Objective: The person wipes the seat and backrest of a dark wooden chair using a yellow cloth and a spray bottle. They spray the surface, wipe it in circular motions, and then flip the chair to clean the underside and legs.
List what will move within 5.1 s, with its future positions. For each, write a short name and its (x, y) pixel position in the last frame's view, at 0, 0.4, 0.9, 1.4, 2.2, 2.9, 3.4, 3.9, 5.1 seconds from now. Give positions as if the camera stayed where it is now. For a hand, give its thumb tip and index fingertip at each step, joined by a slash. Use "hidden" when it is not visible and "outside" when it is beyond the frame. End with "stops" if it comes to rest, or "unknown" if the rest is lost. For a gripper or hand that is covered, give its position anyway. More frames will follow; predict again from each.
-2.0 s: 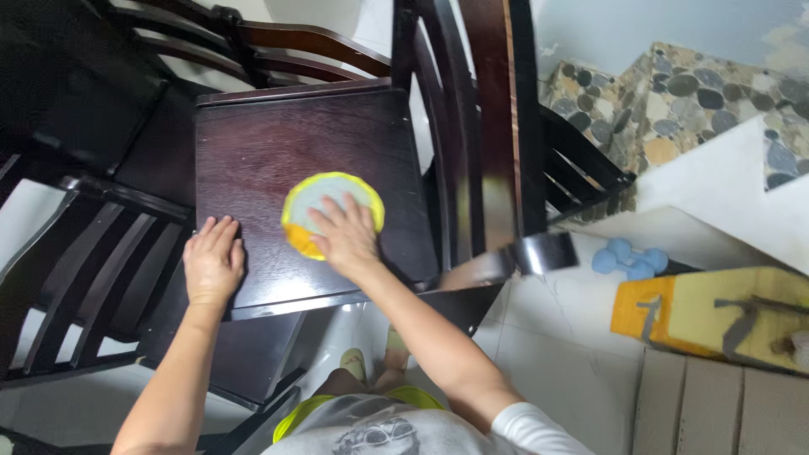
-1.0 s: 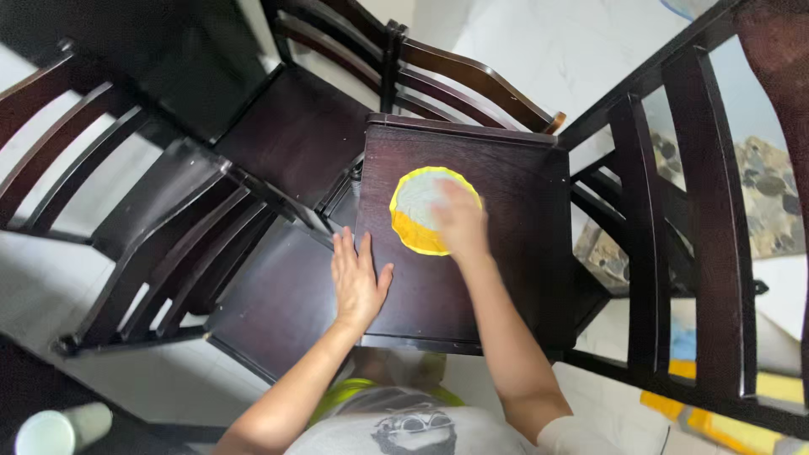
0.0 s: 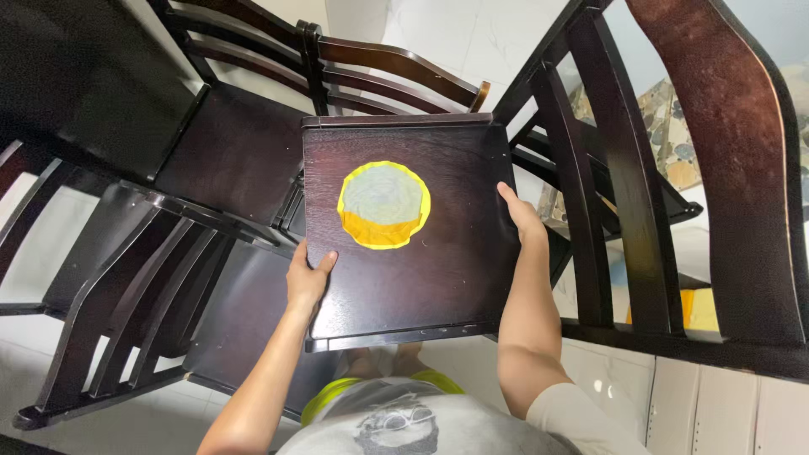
round yellow and grey cloth: (383, 205) (383, 205) (383, 205) (383, 205) (391, 190) (363, 197) (345, 171) (352, 168) (382, 234)
zebra-striped spray bottle: hidden (294, 185) (294, 185) (294, 185) (294, 185) (294, 185) (294, 185) (282, 166) (304, 248)
left hand: (334, 254)/(313, 237) (331, 247)/(313, 229) (337, 243)/(319, 222) (336, 243)/(313, 218) (336, 247)/(318, 225) (334, 249)/(330, 224) (300, 222)/(301, 207) (287, 172)/(267, 154) (305, 238)/(274, 222)
right hand: (501, 184)/(507, 204) (505, 186)/(520, 205) (508, 196)/(524, 215) (420, 196)/(427, 174) (368, 201)/(377, 171) (341, 221)/(340, 192) (324, 192)/(322, 164) (334, 195)/(336, 166) (360, 256)/(357, 226)

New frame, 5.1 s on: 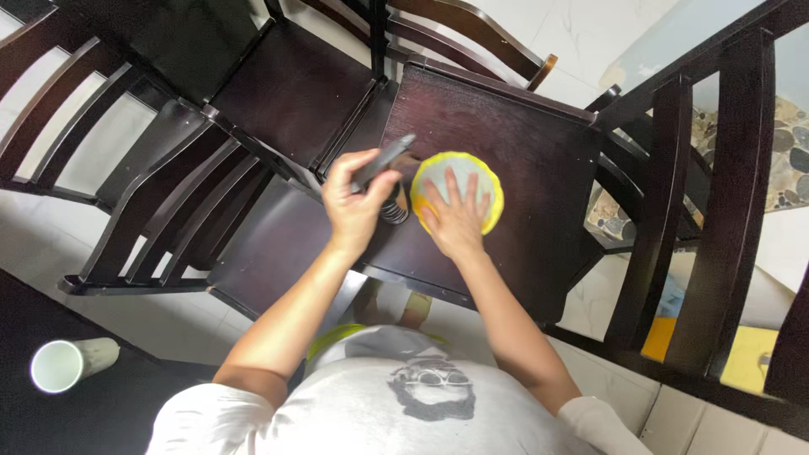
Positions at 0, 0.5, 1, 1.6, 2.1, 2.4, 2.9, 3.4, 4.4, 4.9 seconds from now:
round yellow and grey cloth: (456, 195) (484, 215) (501, 179) (538, 161) (531, 155) (568, 162) (553, 144) (521, 138) (506, 140) (478, 172)
zebra-striped spray bottle: (389, 187) (405, 201) (418, 178) (425, 173) (430, 178) (431, 179) (430, 174) (429, 174) (427, 163) (400, 143)
left hand: (398, 176)/(373, 153) (424, 223)/(401, 185) (435, 207)/(409, 171) (442, 198)/(424, 182) (444, 198)/(430, 170) (447, 197)/(432, 167) (444, 196)/(428, 166) (444, 194)/(427, 169) (442, 189)/(413, 156) (419, 171)/(389, 146)
right hand: (424, 212)/(428, 181) (449, 226)/(461, 198) (463, 183)/(482, 161) (507, 154)/(536, 133) (500, 150)/(525, 128) (553, 150)/(573, 134) (527, 131)/(551, 116) (492, 138)/(510, 112) (470, 142)/(482, 118) (444, 182)/(450, 153)

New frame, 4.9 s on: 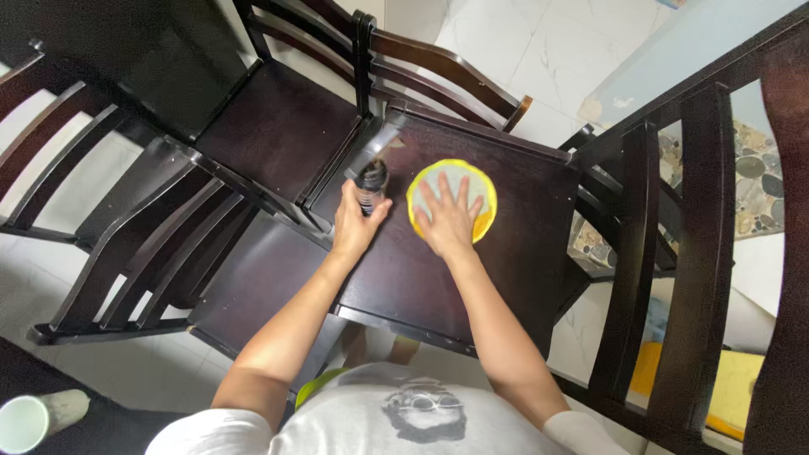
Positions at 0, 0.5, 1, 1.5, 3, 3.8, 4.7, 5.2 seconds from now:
round yellow and grey cloth: (451, 202) (448, 200) (454, 240) (454, 239) (405, 185) (394, 150) (404, 190) (431, 240)
zebra-striped spray bottle: (372, 177) (362, 169) (446, 118) (475, 102) stops
left hand: (391, 204)/(361, 181) (382, 198)/(347, 170) (442, 163)/(426, 125) (408, 185)/(388, 141) (357, 226)/(342, 203) (355, 223)/(339, 199) (349, 220)/(339, 201) (344, 217)/(347, 207)
right hand: (419, 212)/(424, 184) (418, 208)/(430, 176) (423, 254)/(430, 221) (422, 252)/(436, 217) (375, 199)/(382, 163) (362, 156)/(384, 122) (374, 205)/(377, 171) (400, 258)/(399, 223)

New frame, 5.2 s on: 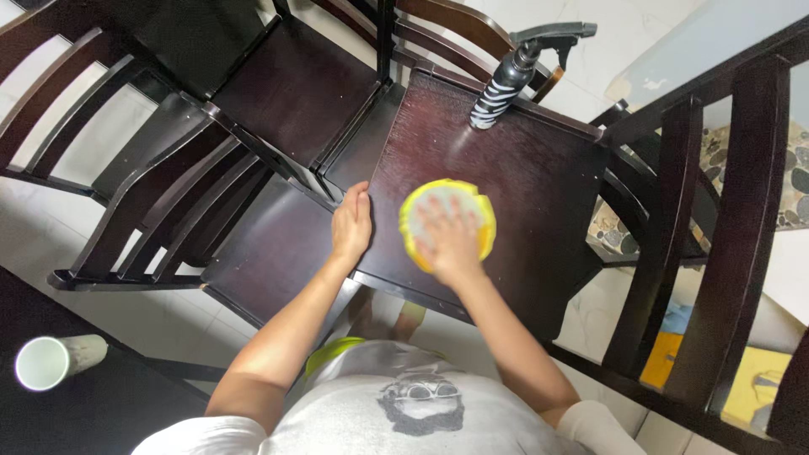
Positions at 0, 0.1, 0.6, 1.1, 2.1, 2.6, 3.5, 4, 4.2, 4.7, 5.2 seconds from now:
round yellow and grey cloth: (447, 225) (464, 214) (495, 245) (488, 265) (434, 252) (399, 255) (386, 242) (403, 244) (445, 237) (443, 230) (489, 244)
left hand: (362, 193)/(365, 184) (364, 196)/(366, 186) (371, 204)/(367, 190) (378, 214)/(369, 194) (366, 212)/(366, 193) (349, 202)/(364, 193) (340, 222)/(348, 209) (344, 226)/(350, 211) (348, 227)/(353, 212) (356, 231)/(356, 213) (378, 245)/(373, 216)
right hand: (415, 240)/(417, 205) (429, 225)/(437, 191) (460, 254)/(468, 221) (456, 273)/(462, 243) (408, 276)/(404, 244) (379, 290)/(365, 263) (363, 276)/(350, 260) (385, 283)/(370, 265) (416, 260)/(406, 240) (407, 249)/(412, 219) (451, 252)/(463, 223)

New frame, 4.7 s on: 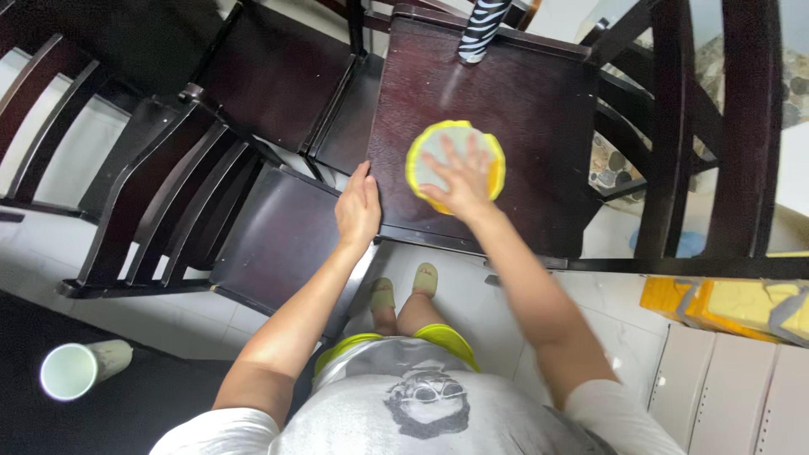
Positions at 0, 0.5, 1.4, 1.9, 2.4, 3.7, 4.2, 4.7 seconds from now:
round yellow and grey cloth: (455, 167) (504, 173) (534, 186) (537, 182) (517, 214) (548, 215) (539, 214) (541, 211)
left hand: (368, 177)/(365, 163) (392, 191)/(382, 161) (425, 207)/(384, 166) (427, 207)/(385, 167) (474, 213)/(472, 179) (554, 253)/(580, 236) (525, 248)/(558, 249) (525, 248)/(552, 251)
right hand: (422, 194)/(421, 161) (467, 189)/(473, 158) (496, 183)/(534, 155) (500, 178)/(545, 154) (514, 247)/(519, 239) (509, 277)/(506, 264) (515, 269)/(516, 259) (513, 270)/(510, 254)

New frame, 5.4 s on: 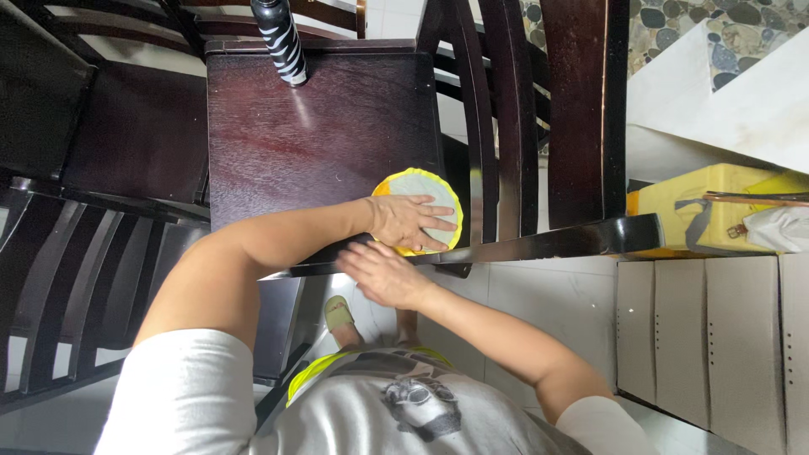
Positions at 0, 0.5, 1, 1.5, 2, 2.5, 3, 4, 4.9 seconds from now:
round yellow and grey cloth: (416, 212) (406, 210) (393, 185) (394, 163) (397, 159) (410, 168) (406, 150) (412, 85) (390, 165)
left hand: (417, 251)/(443, 251) (428, 241)/(447, 218) (422, 205)/(432, 175) (420, 159)/(426, 133) (345, 220)/(319, 187) stops
right hand: (360, 290)/(338, 263) (357, 293)/(342, 267) (360, 295)/(340, 270) (354, 278)/(341, 254) (380, 168)/(414, 137) (376, 169)/(417, 142) (371, 151)/(419, 125) (382, 79)/(424, 51) (363, 167)/(375, 134)

